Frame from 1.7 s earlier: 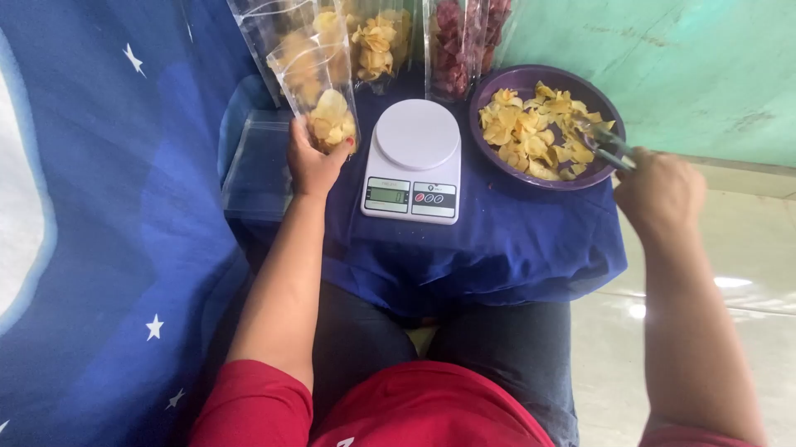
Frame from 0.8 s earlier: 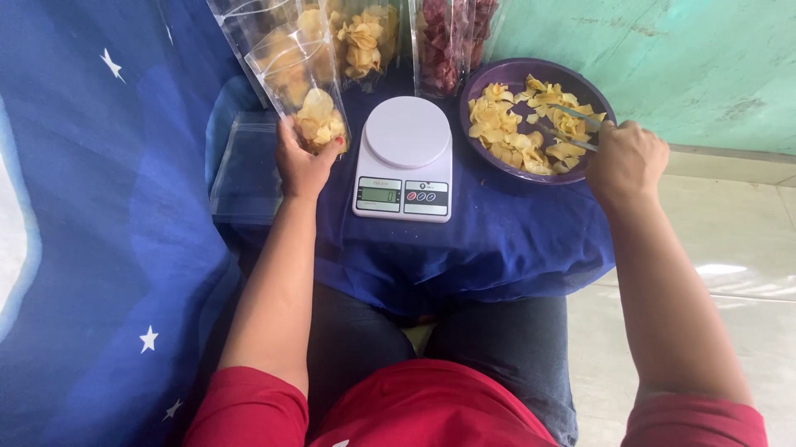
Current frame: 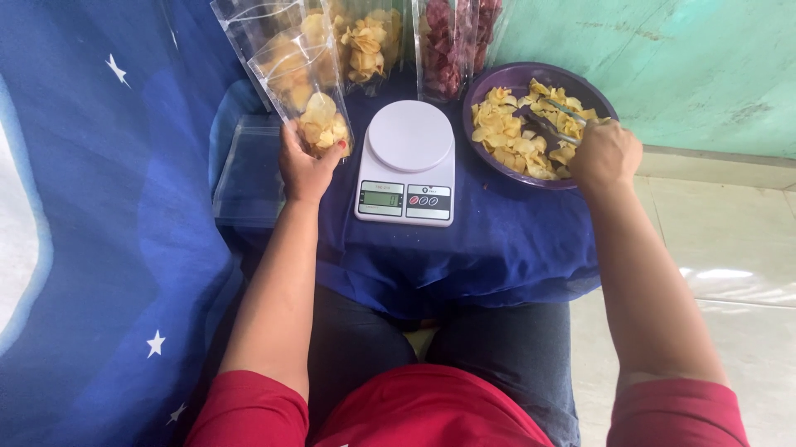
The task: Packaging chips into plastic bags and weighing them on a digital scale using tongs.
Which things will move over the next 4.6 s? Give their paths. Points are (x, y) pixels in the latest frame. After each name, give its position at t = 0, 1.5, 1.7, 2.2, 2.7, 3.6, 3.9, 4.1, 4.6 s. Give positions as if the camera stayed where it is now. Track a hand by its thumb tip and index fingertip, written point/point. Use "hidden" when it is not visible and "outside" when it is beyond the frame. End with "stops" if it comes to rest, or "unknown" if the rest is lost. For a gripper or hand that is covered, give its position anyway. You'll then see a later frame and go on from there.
metal tongs: (560, 123) (550, 105) (557, 105) (506, 63) (400, 66) (585, 151) (571, 153) (580, 151) (587, 149)
clear bag of pale yellow chips: (306, 97) (308, 96) (311, 97) (335, 104) (333, 107) (301, 74) (380, 74) (403, 83) (406, 89)
left hand: (343, 144)/(306, 122) (346, 145)/(306, 125) (346, 146)/(307, 123) (352, 149)/(317, 124) (350, 148)/(319, 125) (344, 129)/(302, 107) (407, 130)/(373, 100) (414, 142)/(381, 107) (325, 126)/(326, 121)
right hand: (580, 149)/(592, 134) (575, 115)/(575, 119) (578, 135)/(581, 119) (535, 105)/(530, 75) (438, 102)/(434, 70) (569, 199)/(586, 179) (560, 202)/(582, 181) (567, 200)/(585, 179) (573, 199)/(589, 179)

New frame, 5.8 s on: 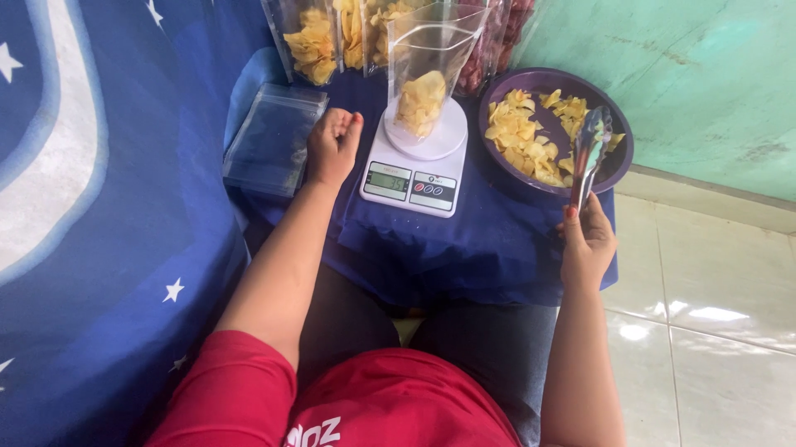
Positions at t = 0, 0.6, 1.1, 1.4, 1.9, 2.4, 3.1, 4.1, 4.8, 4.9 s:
metal tongs: (588, 158) (581, 159) (558, 173) (550, 164) (544, 161) (581, 160) (546, 122) (498, 67) (529, 159) (510, 164)
clear bag of pale yellow chips: (428, 78) (425, 67) (373, 92) (389, 101) (390, 100) (390, 101) (393, 106) (337, 76) stops
left hand: (358, 116)/(350, 125) (429, 126)/(406, 89) (354, 121)/(337, 93) (367, 124)/(354, 101) (368, 128)/(354, 98) (367, 127)/(353, 100) (360, 127)/(354, 101) (367, 118)/(317, 84) (368, 122)/(336, 95) (371, 125)/(339, 96)
right hand: (574, 206)/(590, 189) (565, 206)/(573, 188) (584, 214)/(597, 182) (600, 199)/(585, 169) (590, 180)/(573, 172) (599, 189)/(608, 166) (589, 147)/(587, 120) (528, 100)/(543, 64) (523, 206)/(544, 184) (513, 208)/(535, 184)

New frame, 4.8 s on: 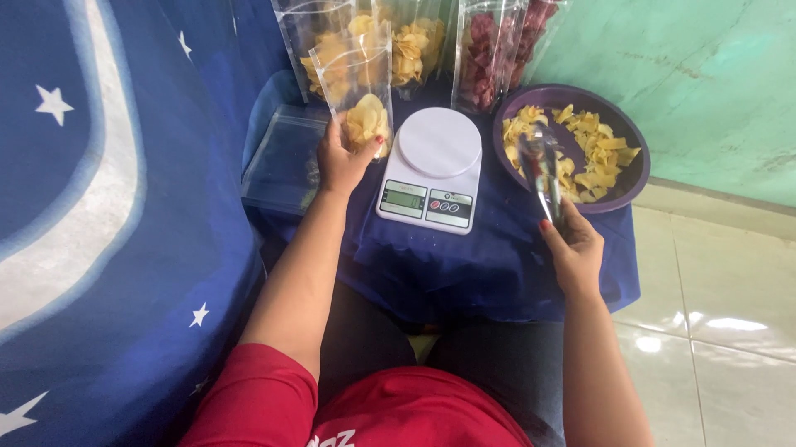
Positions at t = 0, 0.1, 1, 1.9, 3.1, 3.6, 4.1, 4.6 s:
metal tongs: (545, 174) (526, 180) (527, 181) (527, 183) (535, 180) (566, 161) (589, 173) (560, 170)
right hand: (540, 222)/(561, 199) (530, 223)/(552, 199) (530, 224)/(552, 199) (528, 227)/(549, 201) (527, 223)/(552, 197) (562, 213)/(579, 203) (600, 203)/(618, 204) (572, 202)/(590, 196)

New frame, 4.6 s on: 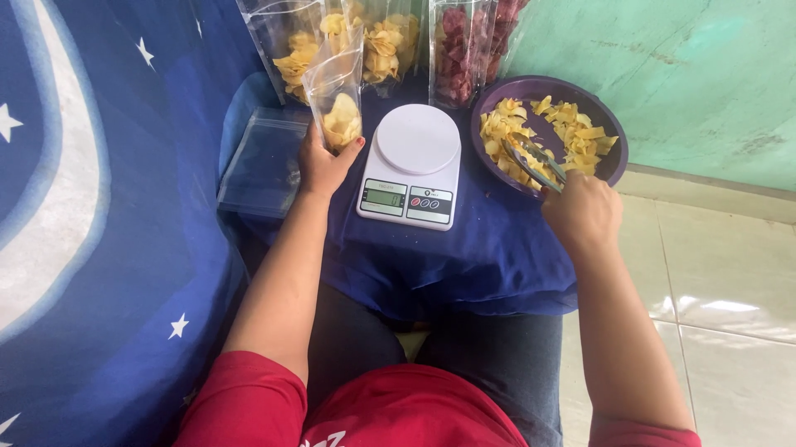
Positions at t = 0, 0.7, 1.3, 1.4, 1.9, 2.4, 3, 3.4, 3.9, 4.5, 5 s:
metal tongs: (536, 164) (537, 126) (452, 111) (451, 114) (448, 124) (510, 131) (537, 154) (532, 157) (539, 160) (535, 162) (529, 164)
clear bag of pale yellow chips: (336, 96) (360, 102) (363, 110) (361, 109) (364, 108) (339, 99) (331, 99) (328, 93) (424, 86) stops
left hand: (363, 141)/(328, 114) (361, 142)/(335, 121) (349, 134)/(328, 117) (343, 131)/(323, 116) (346, 128)/(325, 116) (369, 140)/(334, 119) (363, 142)/(328, 116) (357, 132)/(318, 110) (430, 151)/(404, 98) (359, 140)/(352, 114) (431, 146)/(407, 98)
right hand: (549, 196)/(567, 189) (562, 170)/(558, 172) (486, 160)/(484, 155) (477, 167)/(479, 159) (472, 168)/(477, 162) (519, 177)/(534, 169) (529, 198)/(543, 184) (530, 200)/(547, 187) (533, 202)/(549, 186) (529, 204)/(547, 188) (526, 207)/(545, 191)

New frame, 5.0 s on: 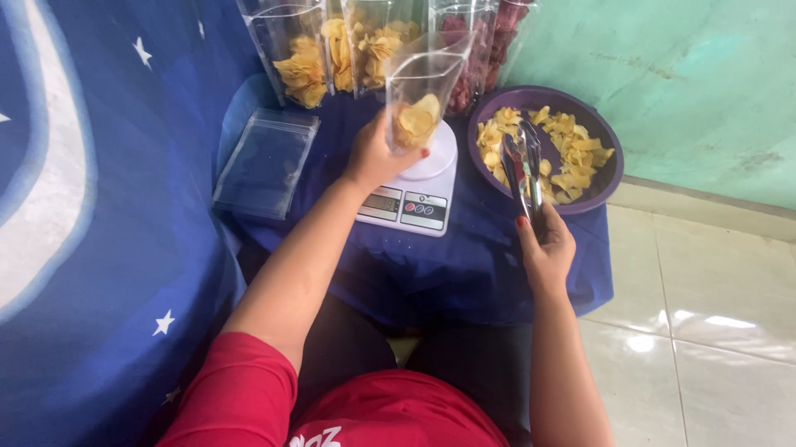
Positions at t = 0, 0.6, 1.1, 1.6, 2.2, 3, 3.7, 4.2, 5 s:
metal tongs: (524, 174) (523, 182) (523, 183) (519, 185) (517, 185) (615, 152) (615, 176) (603, 157) (585, 135)
clear bag of pale yellow chips: (422, 97) (328, 54) (327, 45) (332, 38) stops
clear bag of golden chips: (294, 57) (294, 57) (294, 57) (294, 57) (234, 77) (289, 112) (291, 91) (294, 81) (337, 101)
left hand: (427, 153)/(404, 105) (347, 103)/(313, 78) (347, 98)/(318, 101) (284, 65)/(246, 59) (210, 106)/(214, 99) (312, 125)/(237, 102) (333, 95)/(227, 85) (347, 85)/(250, 69) (377, 126)/(299, 66)
right hand: (519, 217)/(539, 201) (516, 222)/(536, 203) (520, 225)/(538, 205) (517, 222)/(532, 202) (517, 222)/(531, 202) (606, 197)/(610, 208) (648, 214)/(651, 204) (635, 190)/(640, 184) (600, 169)/(604, 171)

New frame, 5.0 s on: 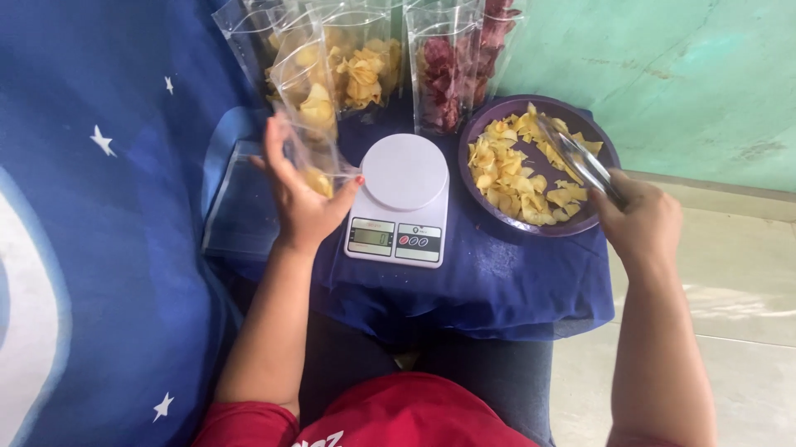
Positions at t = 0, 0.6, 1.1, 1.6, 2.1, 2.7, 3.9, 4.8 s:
metal tongs: (580, 159) (403, 155) (587, 163) (596, 166) (601, 167) (518, 131) (527, 140) (594, 194)
clear bag of golden chips: (316, 161) (325, 162) (315, 160) (311, 154) (312, 149) (340, 147) (318, 150) (307, 147)
left hand: (360, 178)/(272, 128) (378, 181)/(288, 124) (367, 182)/(260, 129) (362, 177)/(270, 126) (365, 171)/(271, 122) (386, 175)/(300, 118) (365, 178)/(269, 129) (352, 173)/(278, 140)
right hand: (596, 196)/(600, 195) (442, 191)/(443, 160) (629, 200)/(628, 192) (634, 204)/(631, 192) (630, 203)/(630, 199) (544, 179)/(550, 147) (522, 196)/(546, 174) (633, 228)/(632, 214)

